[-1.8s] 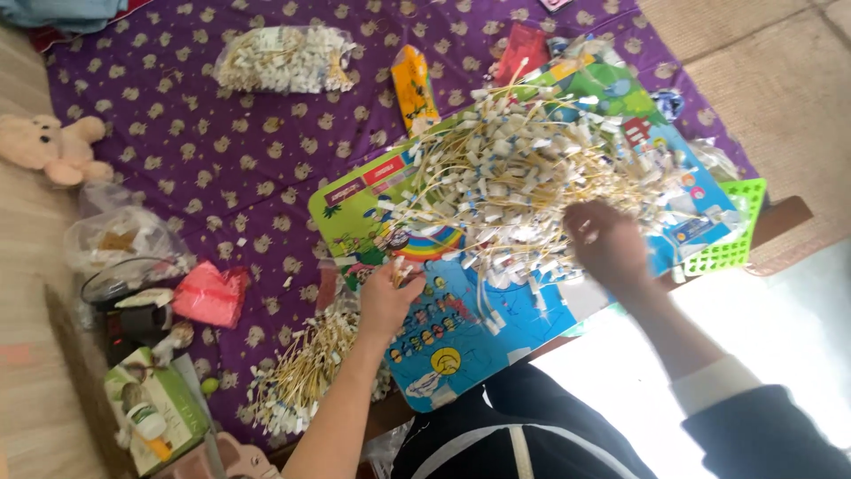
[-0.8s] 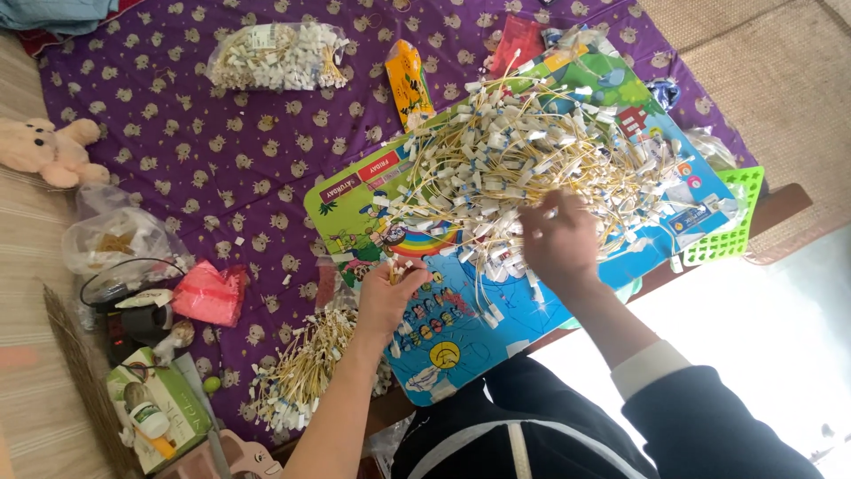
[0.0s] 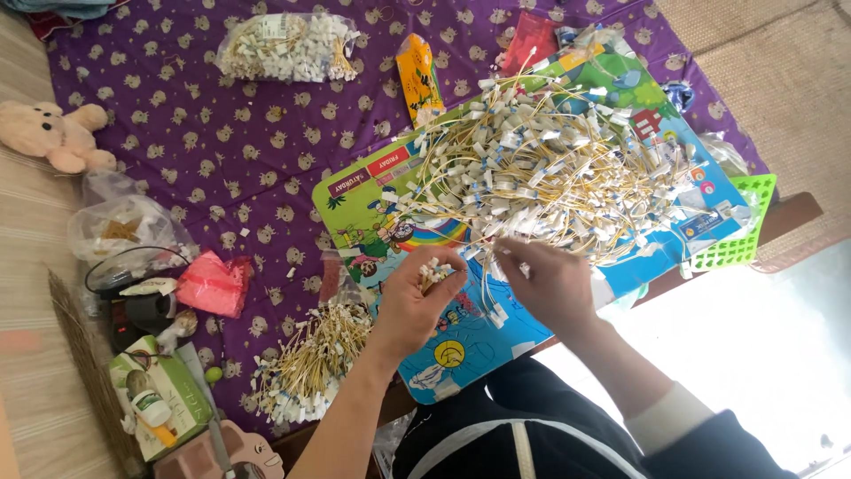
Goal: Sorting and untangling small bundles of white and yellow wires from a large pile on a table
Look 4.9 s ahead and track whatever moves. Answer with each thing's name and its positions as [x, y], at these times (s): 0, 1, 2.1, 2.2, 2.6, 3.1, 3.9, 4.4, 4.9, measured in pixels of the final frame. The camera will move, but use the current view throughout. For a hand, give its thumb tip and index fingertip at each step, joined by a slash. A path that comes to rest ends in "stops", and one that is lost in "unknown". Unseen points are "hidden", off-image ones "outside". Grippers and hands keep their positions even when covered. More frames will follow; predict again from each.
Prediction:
bundle of yellow wires with white connectors: [432, 275] [462, 325] [460, 305] [462, 307] [414, 309] [462, 279] [460, 317] [455, 323] [466, 343]
yellow wire with white connectors: [489, 259] [493, 309] [491, 325] [488, 323] hidden hidden hidden hidden hidden
yellow wire with white connectors: hidden hidden hidden hidden [529, 238] [644, 201] [498, 296] [500, 313] [501, 320]
left hand: [469, 276]/[470, 267] [481, 308]/[494, 301] [488, 328]/[483, 326] [485, 334]/[496, 308] [446, 292]/[462, 301] [511, 292]/[505, 301] [495, 299]/[495, 311] [492, 318]/[502, 309] [467, 337]/[498, 322]
right hand: [499, 253]/[495, 242] [502, 303]/[496, 314] [497, 319]/[494, 332] [493, 324]/[490, 337] [525, 235]/[530, 231] [660, 184]/[667, 172] [503, 299]/[500, 305] [510, 307]/[496, 275] [506, 318]/[502, 330]

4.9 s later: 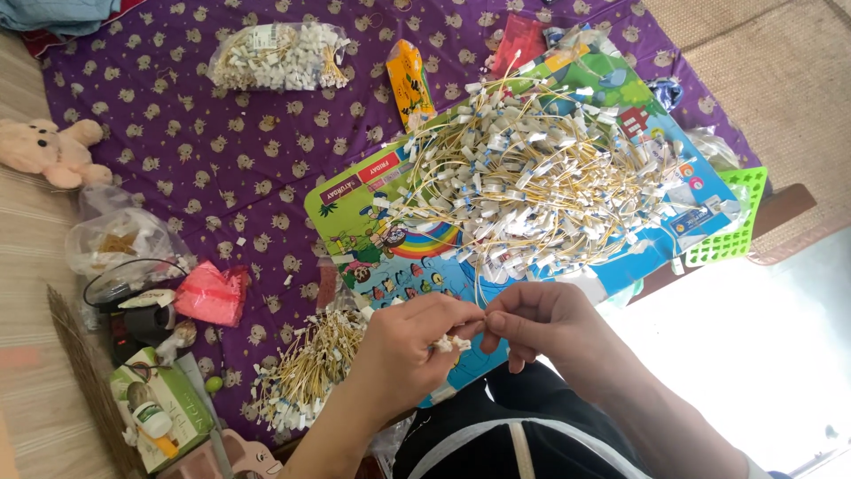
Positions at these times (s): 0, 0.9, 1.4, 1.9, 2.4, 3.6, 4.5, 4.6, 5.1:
bundle of yellow wires with white connectors: [449, 343] [447, 350] [441, 353] [426, 338] [442, 316] [440, 311] [460, 278] [474, 271] [466, 269]
yellow wire with white connectors: [484, 319] [488, 317] [482, 318] [490, 322] [480, 340] [489, 296] hidden hidden hidden
yellow wire with white connectors: hidden hidden hidden hidden hidden hidden [596, 119] [637, 111] [718, 182]
left hand: [450, 337]/[479, 322] [455, 335]/[484, 319] [453, 339]/[478, 322] [476, 336]/[491, 313] [466, 338]/[472, 327] [495, 308]/[469, 317] [512, 304]/[512, 315] [520, 304]/[522, 316] [521, 291]/[516, 296]
right hand: [489, 318]/[487, 329] [493, 321]/[498, 330] [488, 318]/[495, 330] [501, 317]/[506, 334] [482, 332]/[485, 341] [490, 298]/[482, 302] [621, 97]/[606, 95] [647, 82]/[649, 81] [747, 207]/[754, 189]

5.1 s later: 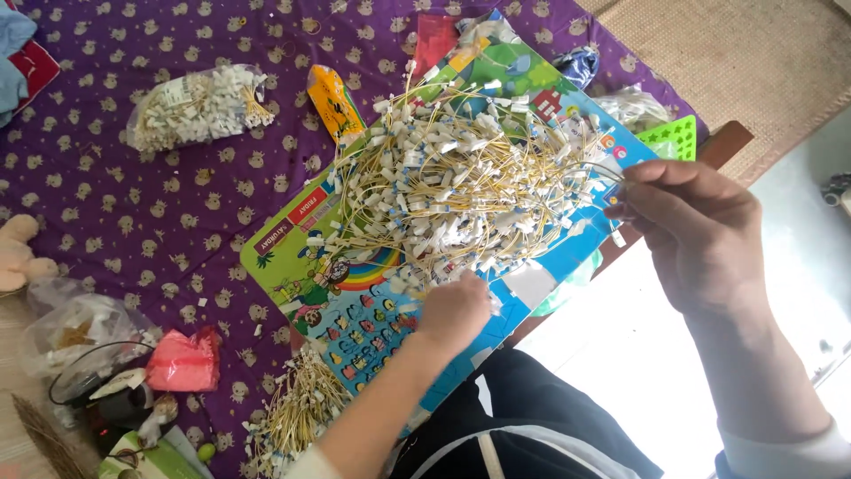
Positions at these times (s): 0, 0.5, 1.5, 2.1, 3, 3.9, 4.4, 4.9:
bundle of yellow wires with white connectors: [415, 290] [393, 340] [371, 376] [388, 394] [382, 362] [268, 357] [335, 343] [319, 335]
yellow wire with white connectors: [601, 173] [431, 324] [423, 345] [427, 360] [414, 347] hidden hidden hidden
yellow wire with white connectors: hidden hidden hidden hidden hidden [376, 227] [382, 295] [429, 337]
left hand: [473, 300]/[469, 305] [429, 329]/[421, 328] [415, 358]/[415, 349] [411, 369]/[422, 356] [415, 362]/[411, 358] [292, 325]/[300, 307] [364, 336]/[365, 321] [352, 335]/[353, 326]
right hand: [633, 193]/[635, 174] [434, 319]/[427, 329] [434, 340]/[425, 301] [434, 349]/[436, 358] [425, 356]/[423, 365] [387, 224]/[378, 221] [383, 288]/[374, 292] [438, 324]/[435, 323]

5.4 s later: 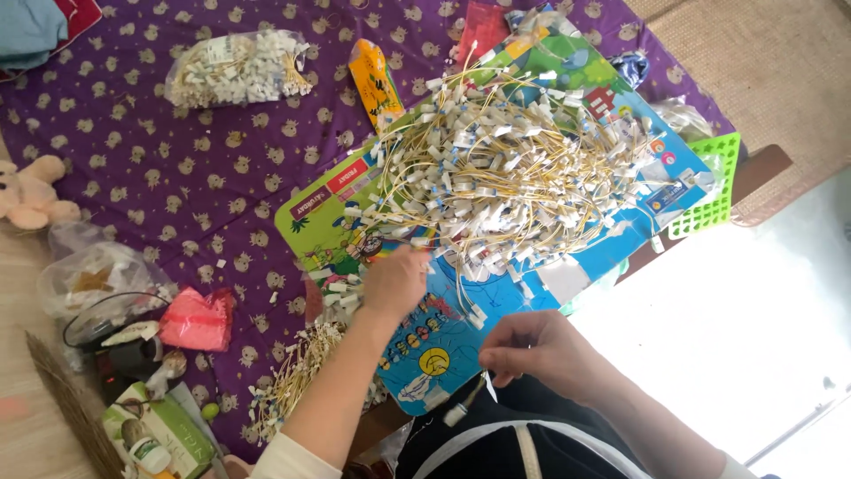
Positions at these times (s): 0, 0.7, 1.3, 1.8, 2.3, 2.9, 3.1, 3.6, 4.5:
bundle of yellow wires with white connectors: [356, 290] [360, 277] [371, 289] [419, 353] [402, 337] [420, 363] [421, 361] [422, 373] [327, 343]
yellow wire with white connectors: [472, 394] [466, 381] [464, 337] [457, 326] [459, 322] [467, 329] [464, 331] [462, 334] hidden
left hand: [414, 271]/[420, 283] [420, 274]/[438, 265] [447, 283]/[437, 286] [443, 339]/[452, 338] [447, 328]/[454, 317] [450, 345]/[461, 327] [440, 349]/[457, 324] [435, 351]/[459, 328] [312, 300]/[346, 300]
right hand: [478, 359]/[482, 362] [481, 356]/[484, 362] [480, 325]/[476, 334] [462, 319]/[464, 333] [466, 328]/[460, 290] [476, 327]/[470, 334] [474, 331]/[472, 331] [470, 330]/[473, 337] [521, 203]/[521, 191]

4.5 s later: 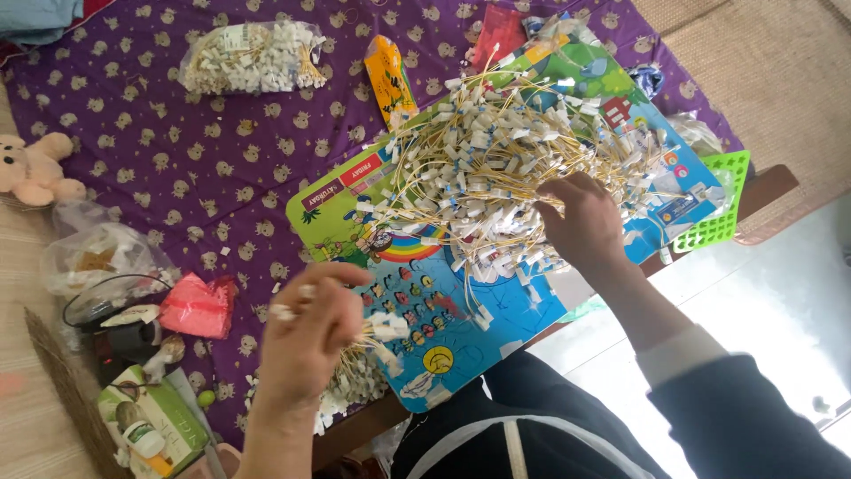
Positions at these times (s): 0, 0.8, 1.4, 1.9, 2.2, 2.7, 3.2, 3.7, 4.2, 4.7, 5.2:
bundle of yellow wires with white connectors: [348, 329] [388, 288] [437, 294] [425, 317] [442, 330] [442, 342] [404, 332] [411, 309] [295, 290] [258, 267] [302, 303]
yellow wire with white connectors: [543, 202] [577, 185] [471, 293] [476, 304] [477, 311] [476, 308] [458, 312] hidden hidden hidden hidden
left hand: [336, 285]/[369, 287] [458, 284]/[453, 291] [464, 283]/[473, 278] [465, 302]/[473, 291] [466, 323]/[477, 306] [444, 337]/[472, 310] [449, 327]/[459, 316] [443, 307]/[447, 295] [182, 259]/[224, 263] [131, 262]/[149, 264] [287, 241]/[314, 240]
right hand: [539, 203]/[538, 191] [585, 183]/[578, 164] [467, 281]/[463, 282] [486, 296]/[475, 277] [485, 304]/[480, 321] [485, 305]/[473, 317] [464, 311]/[458, 323] [483, 297]/[467, 301] [498, 202]/[500, 184] [518, 184]/[514, 178] [526, 174]/[521, 169]

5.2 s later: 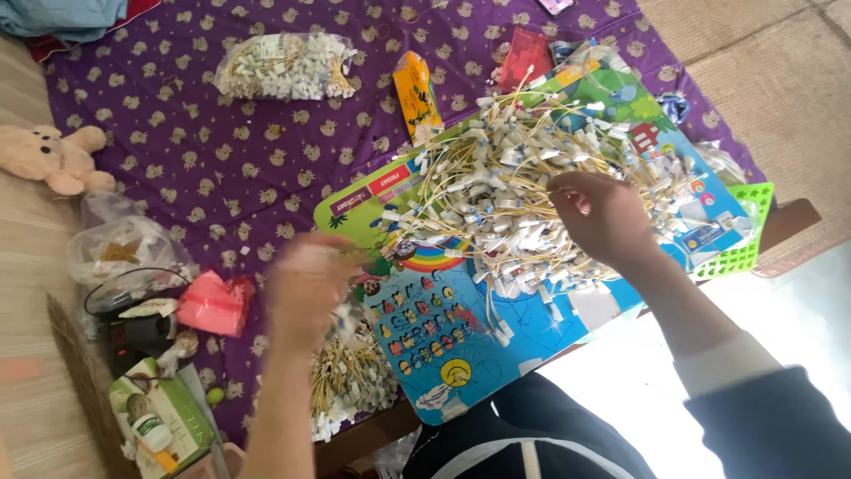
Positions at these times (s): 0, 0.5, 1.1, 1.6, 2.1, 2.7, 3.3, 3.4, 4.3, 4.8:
bundle of yellow wires with white connectors: [332, 306] [391, 312] [450, 280] [449, 299] [456, 270] [456, 281] [447, 288] [449, 292] [321, 338] [326, 355]
yellow wire with white connectors: [565, 200] [587, 220] [482, 287] [492, 291] [489, 284] [494, 284] [494, 286] [492, 284] hidden hidden
left hand: [323, 244]/[347, 245] [446, 310]/[444, 311] [470, 273]/[482, 278] [489, 284]/[493, 275] [482, 255]/[485, 252] [490, 269]/[493, 261] [489, 276]/[492, 264] [488, 275]/[492, 263] [306, 294]/[325, 297] [312, 329]/[288, 341]
right hand: [557, 194]/[552, 188] [599, 204]/[593, 195] [477, 275]/[471, 276] [491, 283]/[483, 291] [493, 258]/[488, 261] [495, 264]/[488, 272] [494, 273]/[487, 280] [490, 274]/[484, 280] [485, 213]/[484, 205] [416, 245]/[404, 239]

